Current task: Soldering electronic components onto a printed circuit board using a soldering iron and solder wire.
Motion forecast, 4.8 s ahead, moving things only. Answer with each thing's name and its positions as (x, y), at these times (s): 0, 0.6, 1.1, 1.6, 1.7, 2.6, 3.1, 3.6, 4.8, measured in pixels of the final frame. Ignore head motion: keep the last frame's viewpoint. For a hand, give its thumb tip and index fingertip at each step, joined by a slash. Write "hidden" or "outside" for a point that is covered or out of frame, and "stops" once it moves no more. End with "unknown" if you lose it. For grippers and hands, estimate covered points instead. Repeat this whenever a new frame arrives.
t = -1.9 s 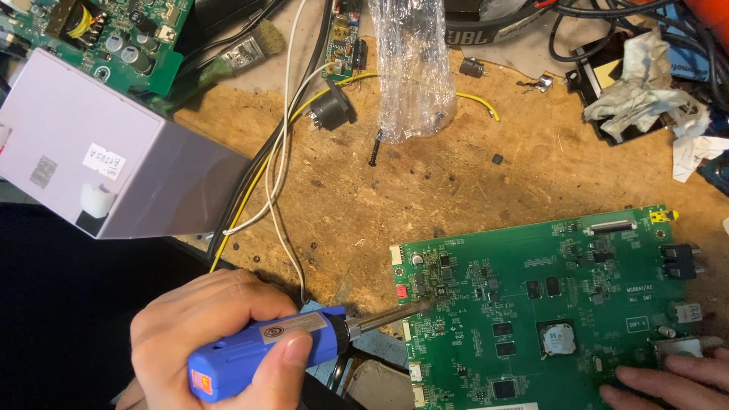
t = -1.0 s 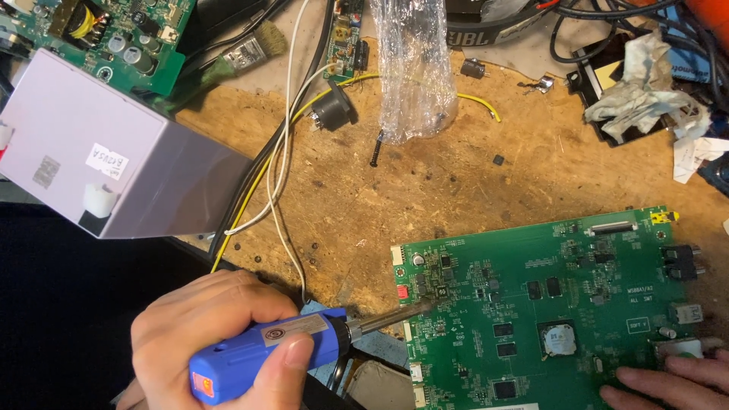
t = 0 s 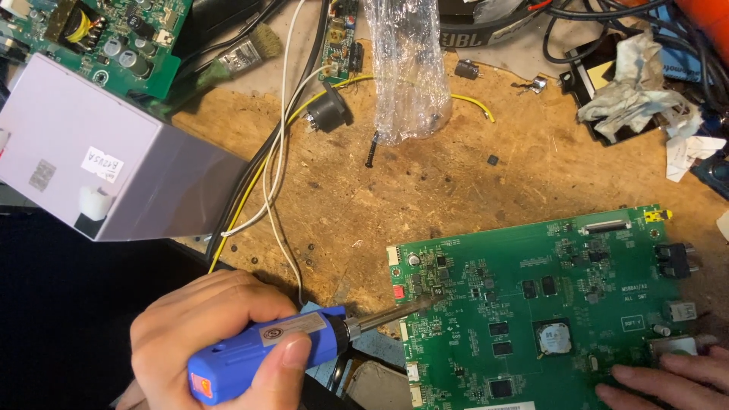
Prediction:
blue soldering iron: (309, 336) (299, 337) (302, 339) (302, 340) (300, 339) (305, 346) (307, 344) (310, 345) outside
left hand: (310, 334)/(296, 329) (301, 329)/(290, 326) (304, 338)/(291, 323) (305, 337)/(291, 328) (304, 336)/(294, 330) (306, 348)/(294, 340) (308, 342)/(300, 336) (310, 344)/(300, 336) outside

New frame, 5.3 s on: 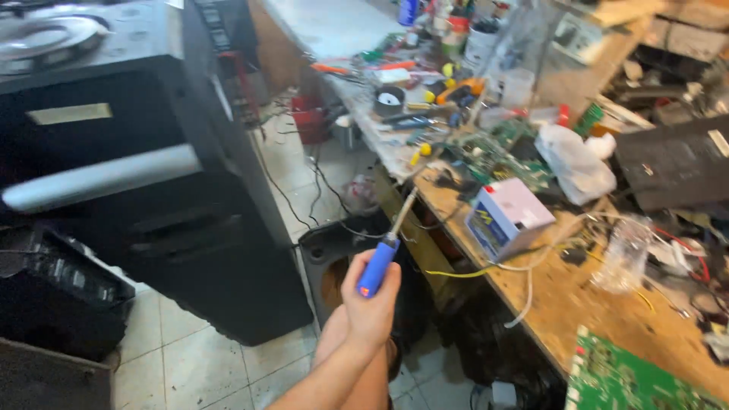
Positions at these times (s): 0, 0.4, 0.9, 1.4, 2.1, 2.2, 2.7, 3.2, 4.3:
blue soldering iron: (385, 253) (364, 249) (334, 245) (344, 260) (384, 278) (429, 297) (602, 354) (589, 316) (557, 326)
small white spool of solder wick: (390, 99) (390, 99) (390, 99) (443, 162) (603, 351) (623, 406) outside outside outside
left hand: (393, 263)/(385, 261) (373, 258)/(366, 259) (348, 249)/(344, 251) (359, 264)/(354, 268) (410, 301)/(394, 286) (457, 326)/(443, 311) (614, 393)/(601, 372) (608, 354)/(587, 324) (577, 332)/(538, 327)

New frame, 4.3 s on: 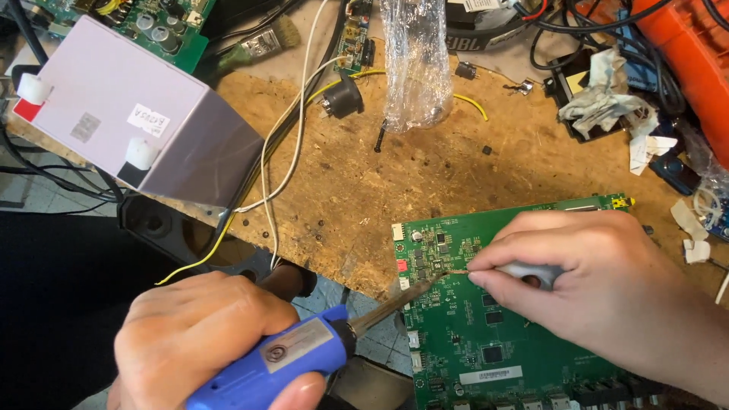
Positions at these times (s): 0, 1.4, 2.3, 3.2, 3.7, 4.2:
blue soldering iron: (310, 345) (327, 330) (327, 309) (325, 312) (327, 307) (324, 299)
small white spool of solder wick: (529, 276) (523, 271) (523, 272) (525, 262) stops
left hand: (323, 384)/(297, 340) (345, 358)/(313, 318) (333, 336)/(315, 312) (330, 338)/(314, 311) (333, 327)/(314, 306) (329, 306)/(305, 318)

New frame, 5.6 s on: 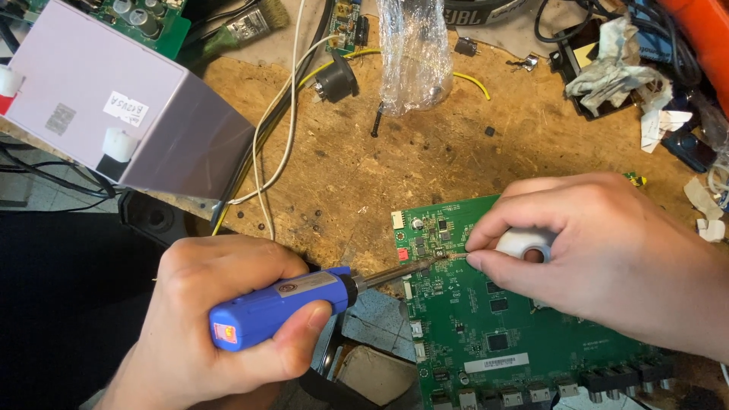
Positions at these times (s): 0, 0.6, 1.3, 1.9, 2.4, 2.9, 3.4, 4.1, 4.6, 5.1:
blue soldering iron: (319, 293) (320, 300) (320, 301) (321, 303) (323, 304) (321, 305) (323, 305) (308, 303) (320, 306) (322, 305)
small white spool of solder wick: (527, 247) (527, 249) (527, 252) (530, 249) (530, 250) (529, 250) (533, 248) (554, 237) stops
left hand: (327, 309)/(305, 306) (329, 321)/(306, 303) (330, 320)/(308, 305) (330, 322)/(311, 301) (333, 323)/(313, 302) (330, 325)/(308, 307) (336, 327)/(313, 301) (311, 323)/(298, 303) (330, 327)/(309, 302) (333, 329)/(313, 303)
right hand: (478, 262)/(474, 265) (476, 265)/(476, 264) (480, 265)/(484, 267) (483, 265)/(484, 264) (481, 266)/(484, 265) (482, 266)/(483, 267) (485, 263)/(484, 261) (495, 255)/(489, 253) stops

